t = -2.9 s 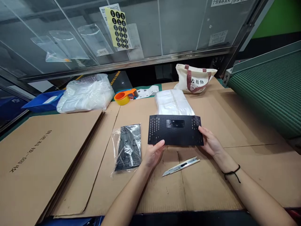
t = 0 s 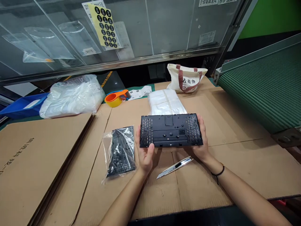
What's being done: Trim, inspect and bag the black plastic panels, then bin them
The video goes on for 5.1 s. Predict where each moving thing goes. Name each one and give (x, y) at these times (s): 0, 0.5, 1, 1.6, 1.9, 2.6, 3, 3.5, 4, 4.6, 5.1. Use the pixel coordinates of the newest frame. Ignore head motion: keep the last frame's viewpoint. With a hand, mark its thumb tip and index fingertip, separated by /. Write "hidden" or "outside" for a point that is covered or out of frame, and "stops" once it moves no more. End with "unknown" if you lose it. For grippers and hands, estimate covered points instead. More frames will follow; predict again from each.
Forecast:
black plastic panel: (171, 131) (172, 131) (168, 135) (192, 112) (202, 110) (198, 114) (192, 118) (189, 121) (187, 122) (189, 121) (197, 130)
left hand: (151, 144)/(137, 130) (155, 147)/(140, 129) (151, 143)/(138, 129) (162, 141)/(168, 137) (161, 123)/(164, 123) (166, 112)/(164, 114) (166, 111)/(162, 111) (165, 111)/(162, 111) (165, 110)/(162, 110) (162, 104)/(161, 104) (161, 116)/(161, 123)
right hand: (188, 135)/(201, 117) (189, 133)/(195, 116) (188, 136)/(183, 131) (203, 127)/(201, 127) (213, 127)/(207, 128) (210, 129)/(204, 129) (205, 132)/(200, 131) (202, 134)/(199, 136) (200, 135)/(197, 137) (201, 132)/(197, 134) (223, 141)/(213, 140)

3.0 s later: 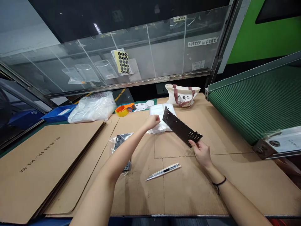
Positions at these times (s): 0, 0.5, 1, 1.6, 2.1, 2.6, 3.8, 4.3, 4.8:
black plastic panel: (181, 127) (178, 130) (177, 131) (178, 130) (181, 137) (183, 159) (174, 159) (171, 150) (192, 136)
clear plastic bag: hidden (159, 124) (159, 124) (158, 122) (157, 122) (160, 134) (162, 138) (165, 143) (190, 136)
left hand: (162, 121)/(160, 121) (161, 122)/(159, 122) (161, 120)/(160, 121) (159, 115)/(158, 115) (155, 124)/(155, 130) (162, 137)/(165, 135) (169, 147)/(172, 138) (179, 157)/(183, 148) (184, 178)/(188, 159)
right hand: (190, 140)/(189, 140) (187, 142)/(188, 145) (185, 143)/(185, 146) (187, 140)/(186, 143) (200, 147)/(196, 147) (199, 169)/(196, 168) (181, 176)/(183, 176) (180, 170)/(180, 172) (191, 161)/(188, 161)

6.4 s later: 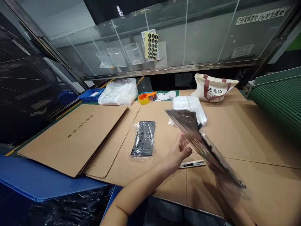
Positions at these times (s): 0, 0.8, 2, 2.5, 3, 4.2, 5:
black plastic panel: (202, 146) (143, 138) (139, 135) stops
silver utility knife: (190, 164) (187, 165) (184, 159) (186, 147) (191, 145) (190, 150) (190, 150)
clear plastic bag: (202, 146) (142, 140) (137, 136) stops
left hand: (195, 147)/(196, 134) (141, 131)/(138, 136) (170, 131)/(170, 123) (177, 138)/(180, 141) (175, 138)/(178, 141) (177, 138)/(177, 139) (177, 136)/(177, 138)
right hand: (209, 166)/(201, 161) (204, 163)/(199, 161) (194, 157)/(191, 158) (194, 147)/(192, 149) (194, 148)/(193, 146) outside unknown

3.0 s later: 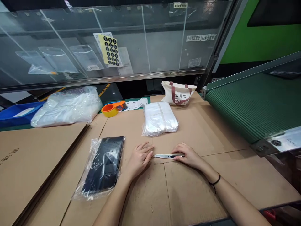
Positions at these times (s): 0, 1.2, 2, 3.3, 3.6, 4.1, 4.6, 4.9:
black plastic panel: hidden outside outside (162, 146) (161, 152) (162, 154) (164, 148) (166, 145)
left hand: (151, 153)/(155, 154) (153, 153)/(153, 153) (152, 150)/(153, 153) (137, 147)/(141, 144) (138, 148)/(142, 146) (144, 147)/(141, 152) (136, 144)/(140, 146) (138, 145)/(143, 142)
right hand: (172, 158)/(171, 155) outside outside (174, 146)/(172, 143) (181, 136)/(176, 139) (177, 141)/(174, 141) (181, 136)/(177, 136) (183, 134)/(179, 134)

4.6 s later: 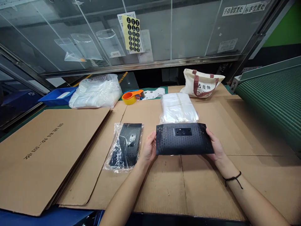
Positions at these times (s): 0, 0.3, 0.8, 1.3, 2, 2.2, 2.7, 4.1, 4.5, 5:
black plastic panel: (184, 139) (186, 137) (185, 135) (182, 135) (178, 131) (180, 131) (186, 131) (182, 132) (180, 132) (203, 113)
left hand: (157, 131)/(160, 134) (159, 132)/(162, 130) (159, 132)/(161, 128) (160, 132)/(160, 127) (162, 138)/(149, 124) (163, 139)/(150, 124) (166, 142)/(153, 125) (160, 139)/(153, 125) (158, 141)/(152, 125) (161, 138)/(157, 124)
right hand: (202, 129)/(198, 129) (205, 127)/(200, 127) (211, 126)/(197, 128) (206, 127)/(195, 128) (195, 139)/(207, 123) (196, 139)/(213, 123) (200, 136)/(218, 120) (196, 137)/(211, 121) (196, 137)/(196, 126) (209, 132)/(207, 126)

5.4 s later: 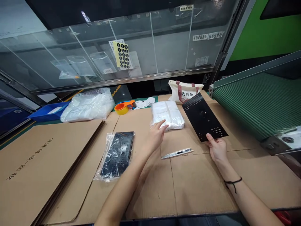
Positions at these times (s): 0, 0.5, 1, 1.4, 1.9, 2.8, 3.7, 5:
black plastic panel: (204, 118) (193, 125) (193, 125) (183, 132) (185, 130) (196, 160) (188, 160) (183, 149)
clear plastic bag: hidden hidden (164, 121) (162, 121) (161, 119) (169, 131) (177, 139) (187, 149)
left hand: (162, 130)/(169, 127) (163, 124)/(168, 126) (166, 122)/(162, 123) (166, 119)/(164, 119) (163, 109)/(161, 110) (171, 133)/(172, 131) (188, 149)/(189, 138) (202, 201)/(183, 156)
right hand: (206, 135)/(206, 135) (199, 139)/(197, 138) (199, 138)/(196, 136) (193, 144)/(190, 145) (194, 142)/(192, 142) (211, 171)/(207, 166) (194, 179)/(193, 175) unknown

